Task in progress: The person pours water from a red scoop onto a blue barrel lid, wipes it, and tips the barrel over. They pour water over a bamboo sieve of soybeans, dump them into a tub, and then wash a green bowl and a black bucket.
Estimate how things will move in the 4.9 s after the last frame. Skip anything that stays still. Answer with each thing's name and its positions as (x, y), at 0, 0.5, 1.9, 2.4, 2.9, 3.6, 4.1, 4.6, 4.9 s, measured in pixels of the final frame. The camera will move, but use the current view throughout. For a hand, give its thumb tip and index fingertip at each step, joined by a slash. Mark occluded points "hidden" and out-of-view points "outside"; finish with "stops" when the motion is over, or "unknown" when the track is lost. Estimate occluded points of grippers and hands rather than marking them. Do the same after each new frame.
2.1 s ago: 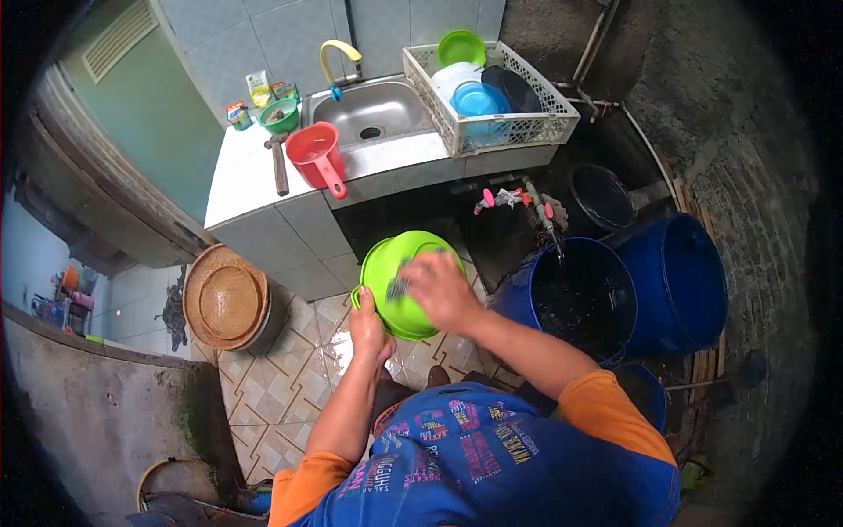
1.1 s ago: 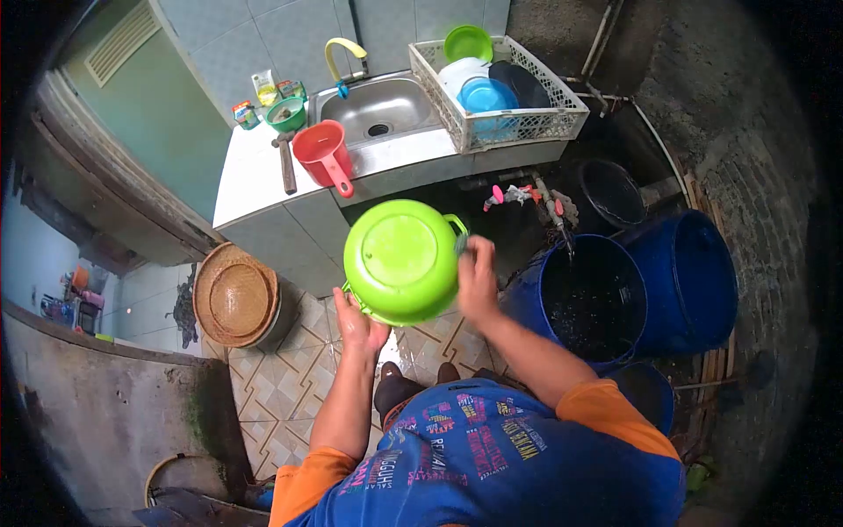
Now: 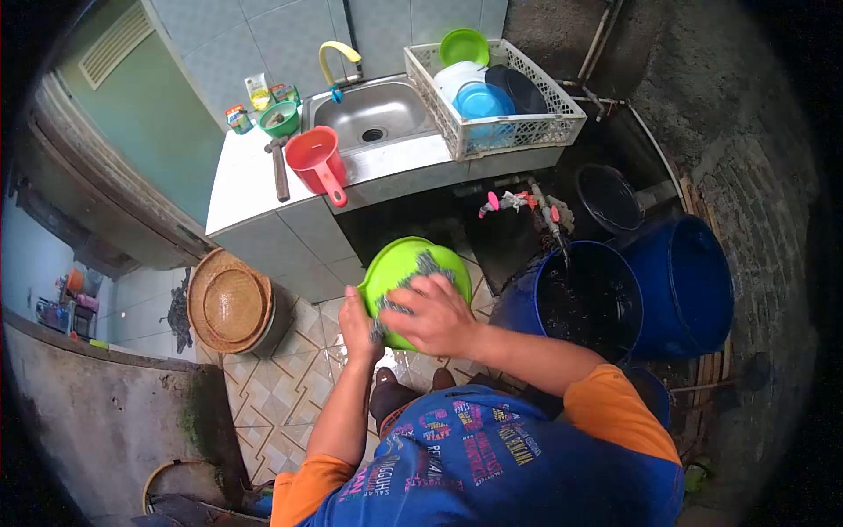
green plastic bowl with handles: (414, 286) (397, 301) (306, 327) (307, 297) (377, 245) (409, 248) (397, 245) (414, 254) (405, 234)
gray steel wool scrubber: (416, 279) (438, 245) (394, 157) stops
red plastic water scoop: (315, 158) (315, 158) (315, 158) (308, 169) (394, 232) (438, 221) (431, 208) (435, 220) (432, 218)
left hand: (353, 287)/(377, 294) (321, 303)/(351, 289) (278, 332)/(290, 336) (321, 320)/(320, 310) (390, 267)/(398, 257) (394, 241)/(400, 253) (366, 248)/(387, 255) (409, 257)/(407, 259) (422, 253)/(422, 235)
right hand: (402, 311)/(394, 302) (437, 252)/(432, 251) (358, 152)/(371, 140) (326, 198)/(326, 200) (411, 265)/(417, 256) (444, 253)/(451, 245) (437, 241)/(444, 231) (441, 261)/(447, 247) (446, 267)/(446, 248)

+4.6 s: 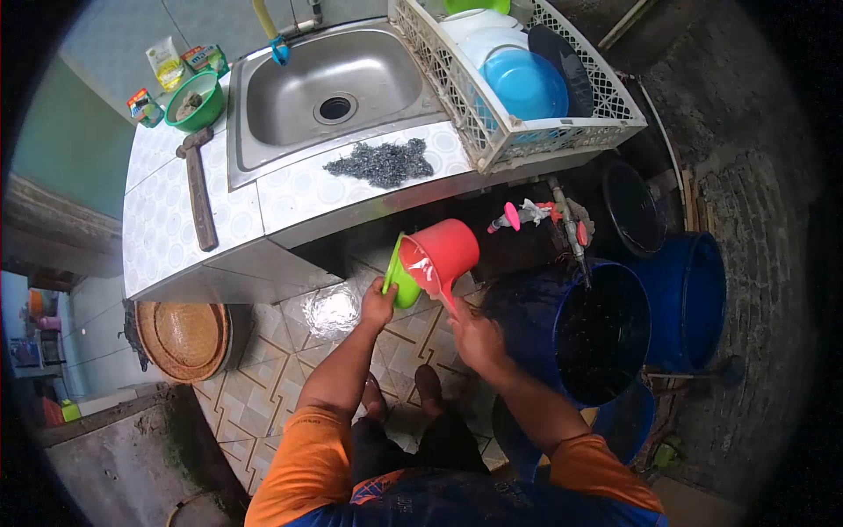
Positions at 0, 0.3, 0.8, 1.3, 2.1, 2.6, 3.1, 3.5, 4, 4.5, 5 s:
green plastic bowl with handles: (399, 274) (387, 253) (374, 264) (322, 329) (390, 360) (488, 322) (482, 373) (482, 409) (466, 404) (485, 411) (491, 386)
red plastic water scoop: (439, 254) (434, 252) (460, 225) (261, 174) (262, 153) stops
left hand: (394, 281)/(389, 280) (411, 278)/(411, 254) (353, 278)/(356, 272) (298, 355)/(309, 343) (334, 409)/(354, 382) (320, 350)/(389, 293) (343, 384)/(399, 323) (396, 441)/(418, 386) (405, 457)/(390, 398) (295, 413)/(321, 350) (300, 433)/(314, 364)
right hand: (451, 319)/(457, 296) (456, 326)/(458, 301) (472, 332)/(483, 297) (295, 261)/(283, 237) (458, 335)/(425, 336) (556, 291)/(533, 279) (546, 324)/(530, 326) (494, 466)/(504, 457) (515, 426)/(496, 399) (514, 421)/(560, 408) (524, 414)/(520, 392)

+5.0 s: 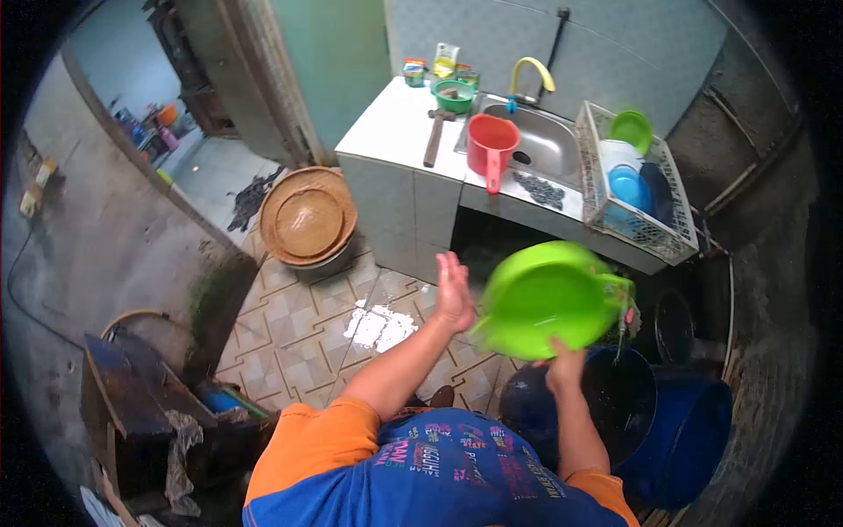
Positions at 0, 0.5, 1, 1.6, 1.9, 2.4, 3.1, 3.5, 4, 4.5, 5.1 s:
green plastic bowl with handles: (548, 300) (490, 332) (400, 379) (239, 470) (241, 499) outside hidden hidden hidden hidden hidden
left hand: (433, 254)/(452, 247) (406, 286)/(413, 274) (381, 405)/(346, 342) (274, 485)/(251, 476) (261, 509)/(228, 493) outside unknown
right hand: (557, 332)/(559, 323) (511, 352)/(510, 343) (455, 356)/(444, 345) (325, 375)/(333, 358) (334, 378)/(350, 368) (332, 395)/(344, 388) (323, 408)/(331, 400) (287, 429)/(297, 425) (287, 428)/(294, 424) (322, 429)/(339, 421) (397, 445)/(408, 447)

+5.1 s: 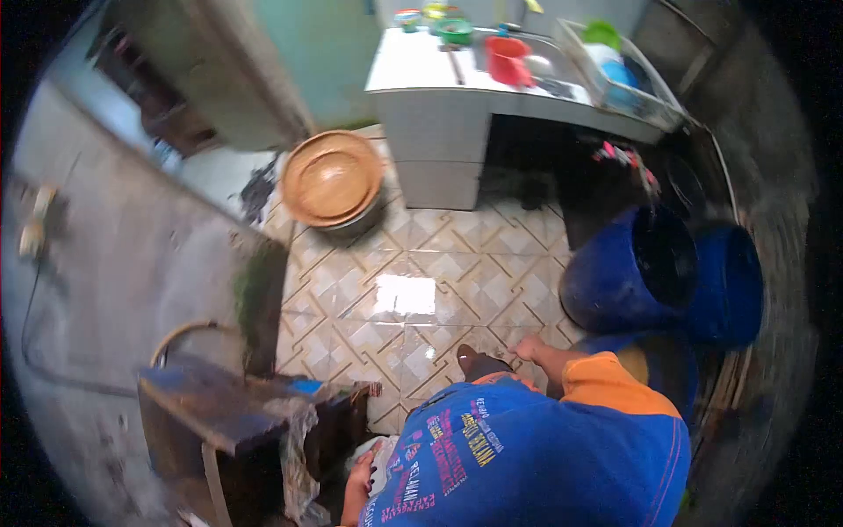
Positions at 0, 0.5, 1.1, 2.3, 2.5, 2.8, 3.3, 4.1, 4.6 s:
black bucket with wire handle: (682, 187) (682, 187) (682, 187) (682, 188) (687, 181) (718, 179) (674, 248) (653, 248) (658, 250)
left hand: (374, 449)/(373, 447) (401, 355)/(399, 355) (404, 275)/(400, 280) (469, 229)/(455, 230) (481, 220)/(469, 222) (497, 212)/(486, 214) (488, 223)/(475, 227) stops
right hand: (507, 347)/(514, 347) (544, 332)/(548, 333) (566, 294)/(569, 297) (691, 207)/(691, 215) (694, 204)/(695, 207) (730, 216)/(736, 221) (691, 269)/(699, 272) (652, 271)/(656, 270) (659, 256)/(658, 259)

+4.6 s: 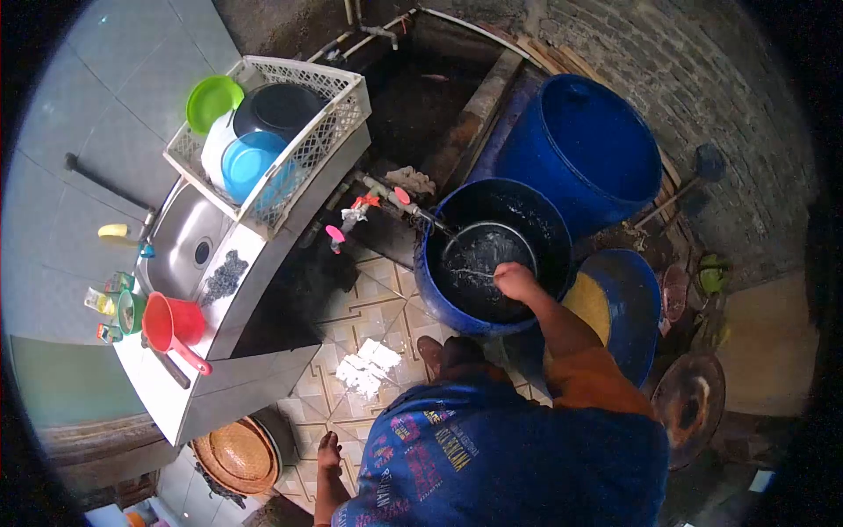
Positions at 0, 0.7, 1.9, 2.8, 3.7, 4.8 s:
black bucket with wire handle: (489, 267) (506, 251) (302, 487) outside outside outside
left hand: (332, 429)/(331, 429) (346, 370)/(335, 350) (285, 496)/(301, 499) outside outside outside
right hand: (496, 275)/(497, 273) (543, 207)/(554, 231) (307, 426)/(313, 430) outside outside outside

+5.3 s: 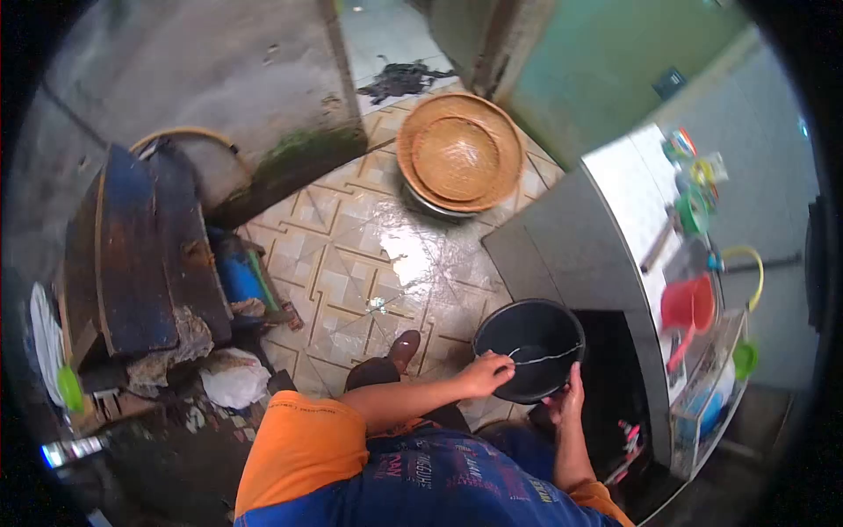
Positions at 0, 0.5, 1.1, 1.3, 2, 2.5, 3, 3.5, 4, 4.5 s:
black bucket with wire handle: (529, 349) (581, 437) outside outside (555, 517) (545, 520) outside (599, 503) (526, 357) (332, 322)
left hand: (511, 370)/(511, 364) (564, 473)/(572, 464) (471, 386)/(466, 372) (461, 389)/(454, 375) (436, 398)/(426, 384) (441, 393)/(431, 381) (455, 386)/(446, 375) (420, 379)/(412, 372) (358, 411)/(354, 408) (339, 429)/(342, 428)
right hand: (576, 360)/(563, 364) (598, 471)/(598, 469) outside outside (551, 506)/(555, 513) outside outside outside (571, 388)/(574, 365) (364, 311)/(353, 300)

